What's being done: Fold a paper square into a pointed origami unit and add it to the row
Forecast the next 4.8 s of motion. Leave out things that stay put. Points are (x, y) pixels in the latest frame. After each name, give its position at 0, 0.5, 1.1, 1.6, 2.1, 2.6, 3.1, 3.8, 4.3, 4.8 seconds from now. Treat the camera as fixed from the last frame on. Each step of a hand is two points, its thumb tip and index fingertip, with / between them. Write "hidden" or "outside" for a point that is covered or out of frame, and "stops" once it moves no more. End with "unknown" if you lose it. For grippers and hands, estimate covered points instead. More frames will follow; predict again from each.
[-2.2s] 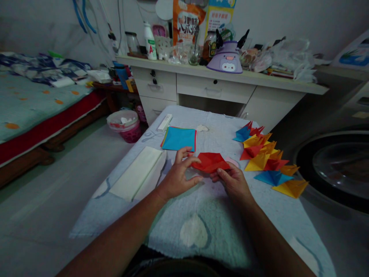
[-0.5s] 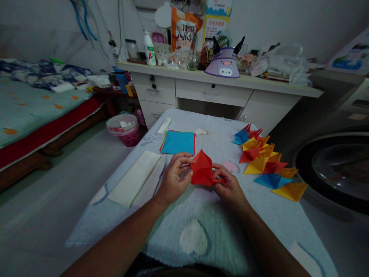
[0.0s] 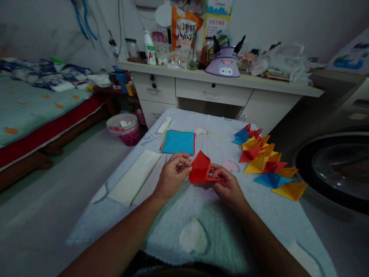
red origami paper: (201, 169) (208, 169) (205, 174) (205, 174) (205, 176) (209, 182) (209, 183) (208, 183) (207, 181) (211, 181)
left hand: (191, 168)/(190, 166) (197, 176)/(197, 178) (195, 171)/(197, 165) (201, 177)/(200, 178) (208, 183)/(204, 179) (209, 186)/(209, 185) (208, 179)/(205, 183) (209, 184)/(203, 185) (207, 183)/(204, 182) (210, 184)/(210, 183)
right hand: (211, 182)/(214, 181) (209, 183)/(209, 167) (208, 179)/(206, 177) (208, 181)/(208, 175) (211, 177)/(211, 178) (212, 177)/(215, 180) (216, 174)/(216, 177) (215, 173)/(215, 178) (210, 177)/(211, 179) (216, 173)/(218, 177)

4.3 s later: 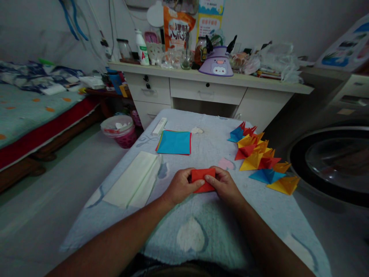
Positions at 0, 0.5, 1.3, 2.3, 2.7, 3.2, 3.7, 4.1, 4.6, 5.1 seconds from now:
red origami paper: (203, 179) (207, 180) (206, 175) (205, 181) (205, 182) (204, 177) (204, 179) (206, 180) (201, 172) (201, 174)
left hand: (203, 182)/(201, 181) (206, 183)/(207, 182) (205, 183)/(207, 180) (205, 184)/(202, 186) (204, 184)/(204, 183) (204, 184)/(206, 180) (204, 185)/(207, 182) (205, 186)/(207, 183) (204, 178)/(203, 172) (199, 175)/(196, 172)
right hand: (206, 176)/(207, 178) (212, 171)/(214, 175) (207, 175)/(205, 172) (204, 177)/(208, 180) (214, 168)/(212, 174) (204, 176)/(202, 174) (210, 170)/(211, 178) (213, 168)/(213, 177) (205, 176)/(204, 174) (203, 176)/(204, 176)

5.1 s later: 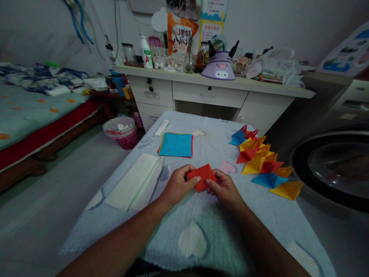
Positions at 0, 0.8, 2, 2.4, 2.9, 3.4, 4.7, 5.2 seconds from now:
red origami paper: (202, 177) (202, 176) (204, 175) (204, 173) (203, 174) (202, 174) (196, 165) (196, 166)
left hand: (200, 178)/(198, 175) (198, 180)/(202, 166) (197, 182)/(203, 178) (197, 180)/(203, 176) (198, 182)/(207, 176) (197, 181)/(203, 167) (195, 175)/(197, 165) (195, 176)/(196, 163)
right hand: (205, 180)/(205, 180) (206, 179)/(207, 180) (208, 177)/(209, 178) (212, 178)/(214, 167) (212, 176)/(214, 171) (211, 176)/(213, 171) (211, 177)/(210, 166) (210, 178)/(209, 166)

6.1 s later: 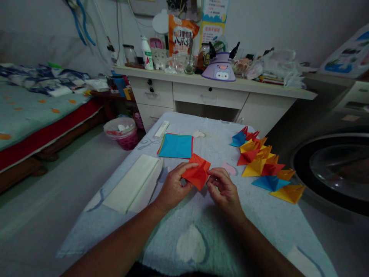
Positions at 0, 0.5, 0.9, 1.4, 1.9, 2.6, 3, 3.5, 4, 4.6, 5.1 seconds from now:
red origami paper: (197, 171) (198, 170) (198, 172) (198, 175) (197, 176) (204, 183) (205, 185) (202, 178) stops
left hand: (194, 180)/(199, 165) (195, 181)/(200, 167) (198, 183)/(200, 169) (197, 182)/(198, 167) (203, 182)/(195, 161) (207, 187)/(207, 187) (207, 189)/(206, 189) (199, 182)/(197, 165) (196, 181)/(197, 177) (197, 182)/(200, 176) (198, 182)/(202, 176)
right hand: (209, 183)/(206, 173) (208, 183)/(204, 180) (208, 183)/(204, 184) (207, 182)/(206, 179) (206, 182)/(207, 183) (208, 180)/(208, 183) (216, 173)/(213, 180) (206, 181)/(207, 182) stops

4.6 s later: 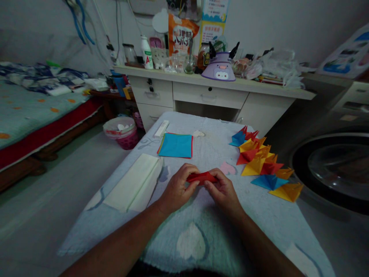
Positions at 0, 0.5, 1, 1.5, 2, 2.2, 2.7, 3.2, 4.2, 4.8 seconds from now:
red origami paper: (201, 178) (202, 177) (203, 178) (202, 178) (200, 174) (198, 171) (196, 173) (197, 171) stops
left hand: (197, 181)/(200, 176) (198, 181)/(202, 175) (197, 181)/(204, 175) (199, 184)/(203, 177) (198, 180)/(201, 178) (196, 176)/(197, 174) (197, 175)/(196, 171) (195, 176)/(196, 172) (194, 173)/(194, 168) (195, 176)/(197, 175)
right hand: (205, 181)/(206, 181) (204, 181)/(205, 182) (203, 182)/(205, 182) (202, 183)/(202, 182) (205, 182)/(207, 172) (209, 179)/(212, 171) (210, 178)/(210, 173) (211, 178)/(211, 171) (212, 180)/(208, 169) (211, 181)/(206, 171)

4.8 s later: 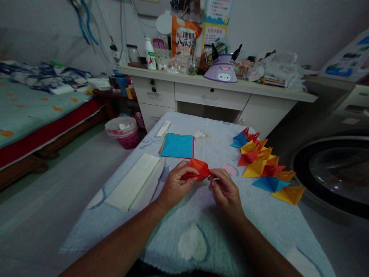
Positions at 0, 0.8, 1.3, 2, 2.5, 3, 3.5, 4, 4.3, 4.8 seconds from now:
red origami paper: (197, 170) (197, 171) (197, 173) (196, 177) (201, 175) (204, 180) (207, 178) (206, 173) (207, 176) (207, 177)
left hand: (197, 177)/(199, 176) (199, 180)/(200, 178) (201, 183)/(202, 183) (199, 183)/(196, 161) (206, 184)/(202, 171) (208, 188)/(210, 188) (208, 184)/(208, 184) (201, 177)/(200, 165) (199, 180)/(202, 170) (206, 183)/(206, 175)
right hand: (213, 182)/(208, 171) (211, 184)/(203, 175) (209, 187)/(202, 180) (207, 184)/(208, 182) (209, 180)/(209, 183) (208, 181)/(208, 184) (220, 173)/(219, 179) (223, 179)/(218, 164) (211, 185)/(212, 166) (211, 179)/(211, 180)

